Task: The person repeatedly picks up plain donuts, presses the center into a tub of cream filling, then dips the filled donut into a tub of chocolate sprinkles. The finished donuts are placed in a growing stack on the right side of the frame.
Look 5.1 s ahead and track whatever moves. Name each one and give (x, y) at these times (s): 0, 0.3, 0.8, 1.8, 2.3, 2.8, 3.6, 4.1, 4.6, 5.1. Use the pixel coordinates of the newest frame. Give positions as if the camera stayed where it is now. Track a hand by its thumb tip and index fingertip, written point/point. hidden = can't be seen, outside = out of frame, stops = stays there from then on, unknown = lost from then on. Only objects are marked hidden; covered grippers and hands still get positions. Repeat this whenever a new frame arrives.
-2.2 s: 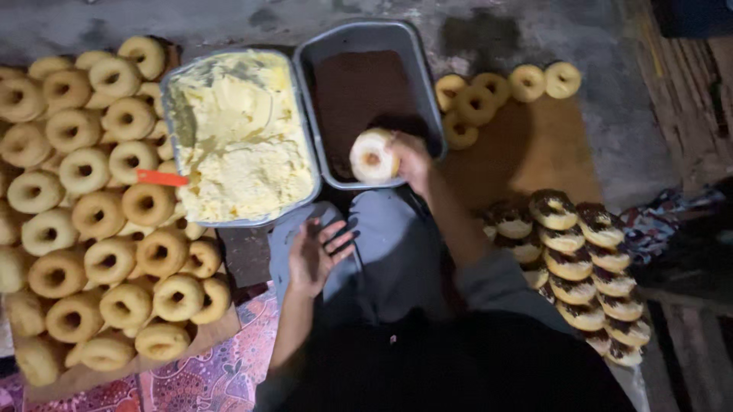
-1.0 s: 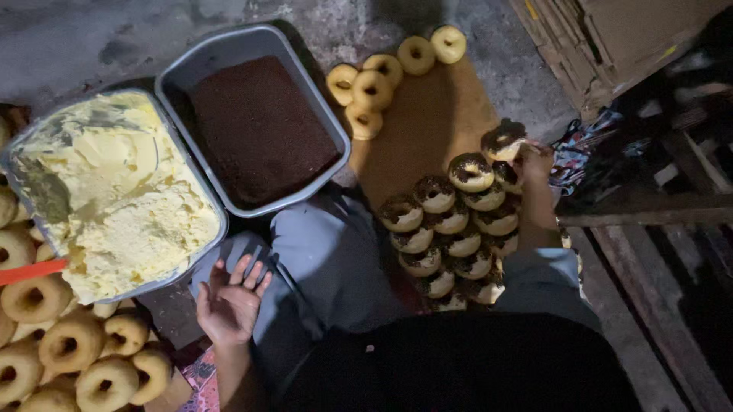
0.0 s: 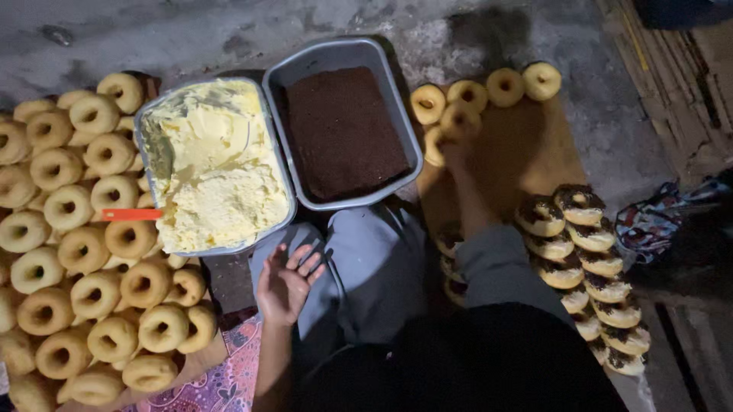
ring donut: (460, 120) (458, 162) (284, 263) (188, 212) (202, 222) (222, 259) (381, 172) (445, 203) (436, 212) (436, 212)
ring donut: (440, 145) (422, 183) (279, 270) (200, 277) (217, 274) (237, 268) (286, 257) (281, 256) (340, 233) (341, 169)
left hand: (264, 262)/(284, 248) (311, 259)/(330, 237) (260, 265)/(282, 243) (182, 296)/(190, 268) (191, 293)/(205, 268) (208, 267)/(228, 244) (254, 261)/(272, 244) (247, 260)/(267, 244) (290, 243)/(315, 238) (263, 257)/(282, 247)
right hand: (444, 124)/(462, 120) (437, 185)/(444, 180) (300, 249)/(301, 229) (206, 229)/(190, 220) (210, 236)/(199, 224) (263, 283)/(232, 266) (408, 156)/(397, 150) (466, 198)/(465, 193) (354, 210)/(343, 207) (338, 177)/(333, 164)

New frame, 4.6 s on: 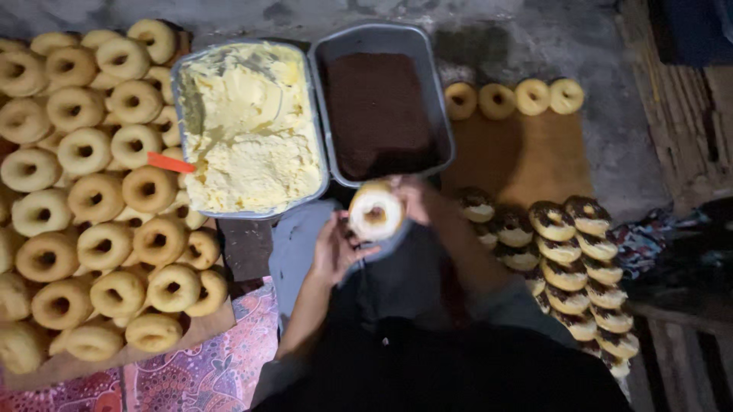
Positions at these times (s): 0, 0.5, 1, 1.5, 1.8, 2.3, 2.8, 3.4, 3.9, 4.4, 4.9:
ring donut: (376, 213) (377, 153) (483, 173) (465, 181) stops
ring donut: (459, 100) (459, 100) (459, 100) (459, 100) (459, 100) (459, 100) (459, 102) (437, 179) (288, 238) (242, 241) (233, 249)
ring donut: (496, 101) (496, 101) (496, 101) (496, 101) (496, 101) (496, 101) (496, 102) (448, 190) (301, 232) (231, 191) (225, 238)
left hand: (331, 215)/(354, 214) (304, 224)/(324, 217) (304, 220)/(323, 211) (304, 220)/(323, 212) (306, 218)/(325, 211) (307, 217)/(326, 208) (304, 217)/(326, 206) (334, 219)/(360, 204) (264, 244)/(290, 219) (205, 254)/(226, 229) (211, 249)/(226, 225)
right hand: (394, 191)/(383, 187) (375, 160)/(370, 147) (506, 169)/(504, 161) (465, 200)/(491, 173) (455, 200)/(496, 172) (460, 183)/(498, 158) (462, 109)/(484, 98) (442, 205)/(453, 178) (305, 251)/(298, 230) (242, 224)/(226, 208) (253, 249)/(233, 239)

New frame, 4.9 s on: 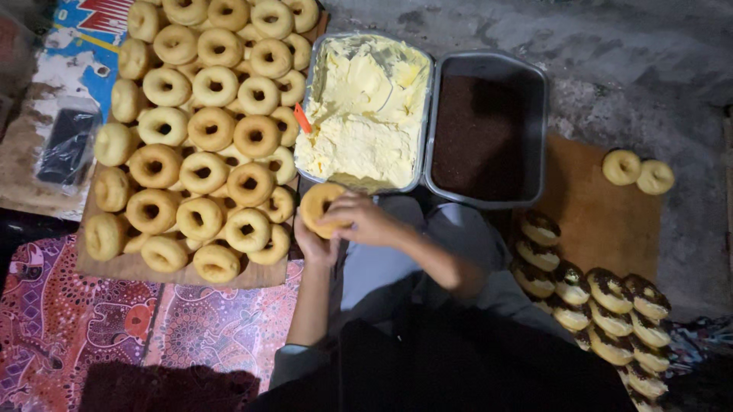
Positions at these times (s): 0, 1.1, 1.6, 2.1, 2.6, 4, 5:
ring donut: (317, 220) (351, 222) (374, 224) (386, 222) (398, 231) (457, 250) (580, 200)
ring donut: (325, 207) (368, 219) (421, 196) (402, 214) (462, 173) (550, 212) (550, 212)
left hand: (302, 213)/(320, 197) (332, 217)/(348, 198) (341, 216)/(367, 201) (358, 211)/(386, 199) (363, 220)/(388, 211) (427, 222)/(451, 232) (393, 214)/(414, 214)
right hand: (342, 225)/(331, 210) (380, 238)/(379, 219) (402, 223)/(405, 196) (401, 245)/(402, 207) (453, 184)/(452, 169) (466, 239)/(446, 231) (569, 224)/(577, 213)

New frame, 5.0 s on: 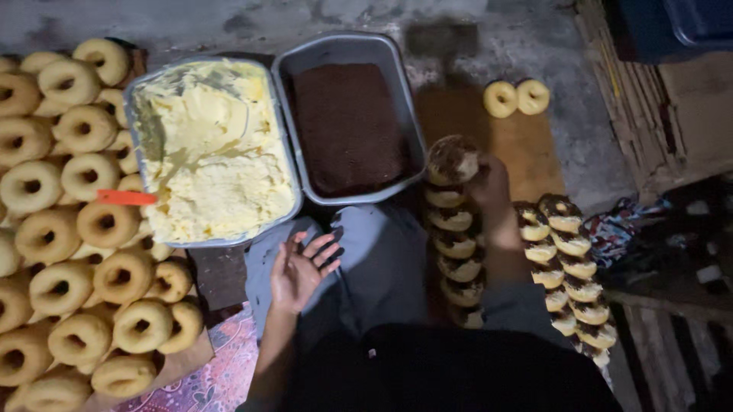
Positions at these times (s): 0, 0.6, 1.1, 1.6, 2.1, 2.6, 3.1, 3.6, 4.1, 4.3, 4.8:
ring donut: (452, 160) (437, 149) stops
ring donut: (500, 98) (500, 98) (502, 103) (500, 113) (504, 144) (323, 246) (221, 286) (196, 268) (199, 278) (218, 265) (256, 252)
ring donut: (531, 96) (531, 96) (535, 100) (533, 112) (479, 152) (385, 222) (213, 299) (175, 254) (184, 276) (196, 242) (246, 224)
left hand: (280, 244)/(303, 235) (283, 242)/(309, 231) (278, 244)/(308, 230) (282, 241)/(313, 228) (290, 243)/(314, 227) (314, 250)/(319, 228) (209, 279)/(225, 256) (169, 278)/(188, 248) (174, 273)/(194, 248) (191, 264)/(208, 243) (228, 251)/(249, 229)
right hand: (464, 175)/(467, 163) (441, 156)/(453, 152) (503, 114)/(518, 105) (501, 126)/(507, 115) (497, 159)/(503, 140) (386, 228)/(389, 207) (254, 322)/(232, 294) (209, 265)/(189, 255) (216, 282)/(194, 274) (211, 258)/(196, 233) (253, 240)/(244, 219)

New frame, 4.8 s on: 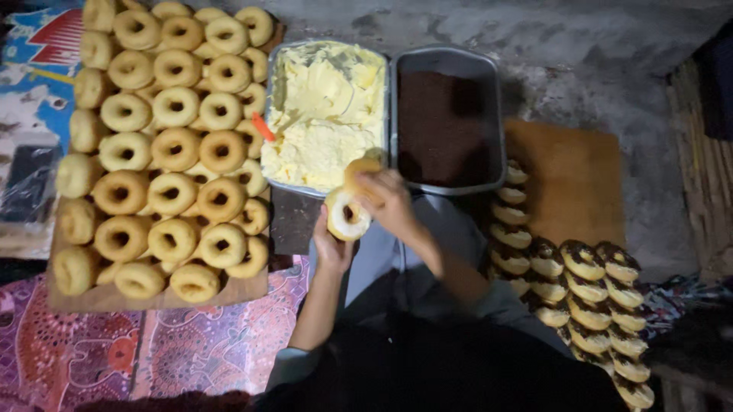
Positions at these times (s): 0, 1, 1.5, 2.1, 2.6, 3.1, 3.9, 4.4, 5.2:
ring donut: (347, 214) (362, 226) (362, 226) (422, 238) (426, 167) (516, 171) (514, 137) stops
ring donut: (365, 179) (459, 170) (520, 153) (513, 155) stops
ring donut: (222, 245) (222, 245) (222, 245) (222, 245) (222, 245) (222, 245) (222, 245) (225, 243) (346, 236)
ring donut: (195, 283) (195, 283) (195, 283) (195, 283) (195, 283) (195, 283) (195, 283) (187, 286) (308, 247)
left hand: (321, 207)/(342, 195) (336, 219)/(358, 209) (335, 217)/(360, 206) (408, 210)/(427, 213) (369, 209)/(385, 205) (334, 222)/(355, 219) (218, 317)/(228, 311) (224, 243)/(196, 253) (307, 244)/(290, 229)
right hand: (356, 199)/(358, 177) (476, 163)/(467, 156) (538, 149)/(541, 144) (451, 215)/(434, 204) (423, 176)/(417, 163) (544, 169)/(533, 164) (539, 133)/(546, 128) (448, 225)/(450, 219) (346, 221)/(342, 206)

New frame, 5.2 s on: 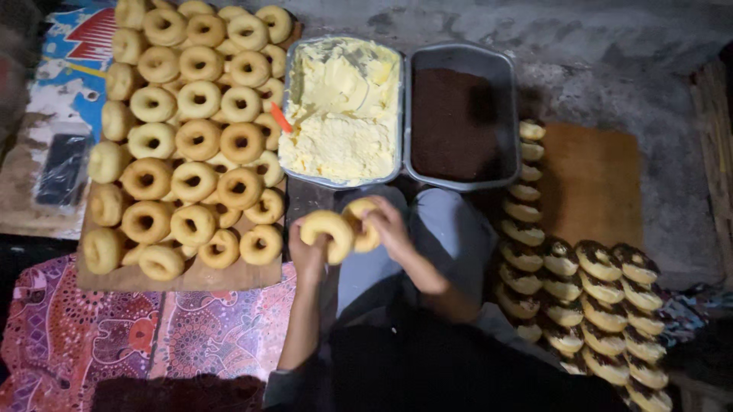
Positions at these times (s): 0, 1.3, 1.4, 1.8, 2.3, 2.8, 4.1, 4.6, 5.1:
ring donut: (363, 224) (325, 150) (335, 144) (371, 169) (440, 158) (525, 197) (563, 234) stops
ring donut: (326, 235) (303, 205) (308, 205) (342, 203) (384, 214) (376, 213) (372, 216) (379, 210) (397, 215)
left hand: (325, 233)/(309, 218) (269, 206)/(297, 190) (274, 205)/(300, 189) (310, 193)/(337, 183) (353, 202)/(378, 197) (347, 205)/(371, 198) (341, 210)/(365, 203) (347, 205)/(375, 198) (376, 196)/(390, 196)
right hand: (363, 211)/(360, 196) (322, 179)/(314, 158) (325, 167)/(320, 147) (364, 203)/(359, 177) (436, 168)/(435, 150) (551, 203)/(547, 193) (448, 120)/(453, 116) (461, 141)/(457, 134) (440, 168)/(434, 161)

